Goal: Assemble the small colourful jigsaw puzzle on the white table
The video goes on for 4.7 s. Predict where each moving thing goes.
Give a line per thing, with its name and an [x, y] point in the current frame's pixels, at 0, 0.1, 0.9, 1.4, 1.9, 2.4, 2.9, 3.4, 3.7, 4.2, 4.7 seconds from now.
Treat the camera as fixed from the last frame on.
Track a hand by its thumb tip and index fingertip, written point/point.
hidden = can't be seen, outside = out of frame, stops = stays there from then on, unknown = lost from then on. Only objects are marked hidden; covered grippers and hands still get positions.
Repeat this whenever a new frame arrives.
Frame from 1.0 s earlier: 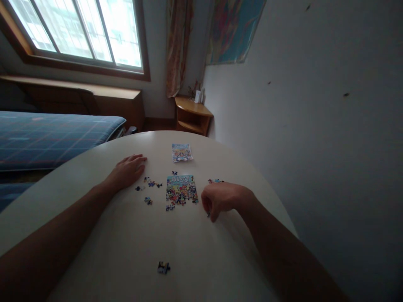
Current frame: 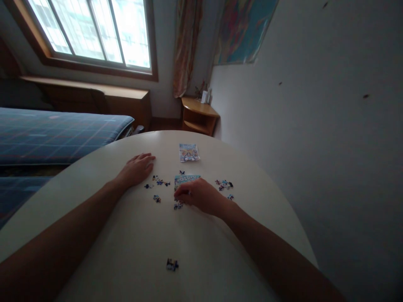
right hand: [178, 199]/[174, 199] [177, 199]/[172, 200] [178, 198]/[174, 199] [178, 199]/[175, 197] [179, 202]/[177, 200] [185, 210]/[181, 207] [180, 215]/[179, 211] [179, 208]/[179, 204] [181, 210]/[177, 209] [204, 194]/[199, 193] [231, 202]/[229, 195]

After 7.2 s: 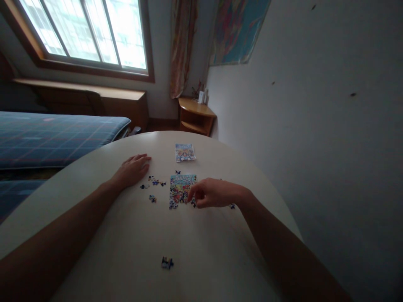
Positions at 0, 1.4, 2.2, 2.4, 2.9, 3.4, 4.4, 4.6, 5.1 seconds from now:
dark blue and yellow jigsaw piece: [163, 184] [163, 184] [163, 184] [163, 184] [163, 184] [161, 185] [160, 214] stops
dark blue and white jigsaw piece: [178, 172] [178, 172] [178, 172] [178, 172] [178, 172] [178, 172] [178, 172] [177, 173] [201, 173]
right hand: [197, 206]/[189, 204] [188, 203]/[189, 204] [188, 203]/[189, 203] [188, 203]/[189, 202] [178, 190]/[179, 183] [157, 212]/[157, 190] [163, 206]/[165, 185] [170, 193]/[174, 173] [201, 173]/[200, 172]

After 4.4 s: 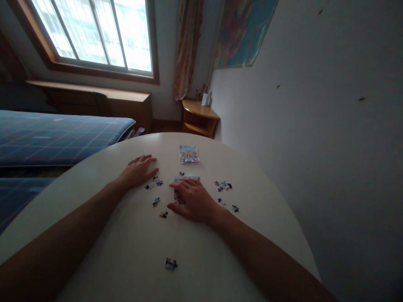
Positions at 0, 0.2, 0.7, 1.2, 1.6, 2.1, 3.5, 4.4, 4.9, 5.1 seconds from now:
dark blue and white jigsaw piece: [182, 174] [181, 174] [204, 175] [207, 178] [207, 178] [207, 180] [195, 200] [195, 200] [191, 196] [189, 195]
right hand: [167, 207]/[169, 186] [174, 194]/[178, 175] [205, 175]/[203, 174] [208, 180]/[208, 176] [208, 180]/[209, 178] [208, 182]/[208, 179] [199, 200]/[194, 203] [200, 202]/[194, 203] [194, 197]/[191, 198] [190, 197]/[188, 196]

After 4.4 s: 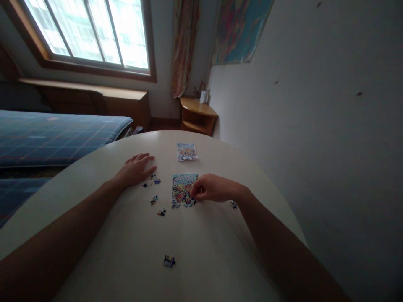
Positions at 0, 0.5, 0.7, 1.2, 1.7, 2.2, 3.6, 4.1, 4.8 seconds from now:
dark blue and white jigsaw piece: [193, 198] [189, 194] [187, 193] [181, 197] [179, 199] [179, 199] [181, 202] stops
right hand: [199, 199]/[193, 201] [193, 195]/[189, 196] [188, 195]/[186, 194] [187, 195]/[178, 198] [181, 198]/[176, 199] [183, 199]/[178, 200] [185, 202]/[180, 203] [200, 190]/[200, 188] [229, 204]/[232, 198]

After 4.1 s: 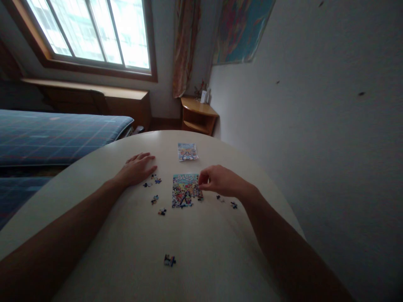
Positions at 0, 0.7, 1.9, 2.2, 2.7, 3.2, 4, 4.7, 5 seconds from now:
dark blue jigsaw piece: [234, 205] [230, 204] [215, 195] [202, 197] [193, 203] stops
right hand: [200, 189]/[200, 187] [229, 204]/[232, 198] [220, 198]/[215, 194] [204, 200]/[200, 196] [195, 207]/[193, 202] [193, 204]/[195, 200] [213, 186]/[211, 179] [222, 165]/[221, 163] [232, 161]/[229, 160]

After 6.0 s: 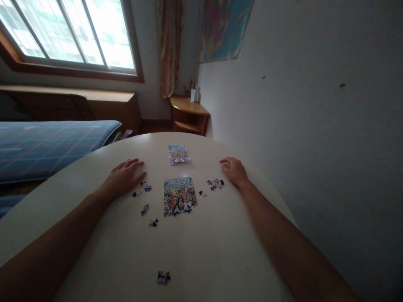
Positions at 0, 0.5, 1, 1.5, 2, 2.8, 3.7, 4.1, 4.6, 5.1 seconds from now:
red and blue jigsaw piece: [209, 182] [209, 182] [209, 182] [209, 182] [209, 182] [209, 182] [210, 182] [208, 194] [209, 194] [194, 208]
right hand: [224, 165]/[221, 162] [224, 165]/[220, 162] [224, 165]/[221, 162] [223, 165]/[221, 162] [223, 165]/[220, 163] [220, 173]/[219, 170] [212, 184]/[212, 182] [209, 197]/[209, 193] [211, 197]/[210, 195] [198, 210]/[196, 209]

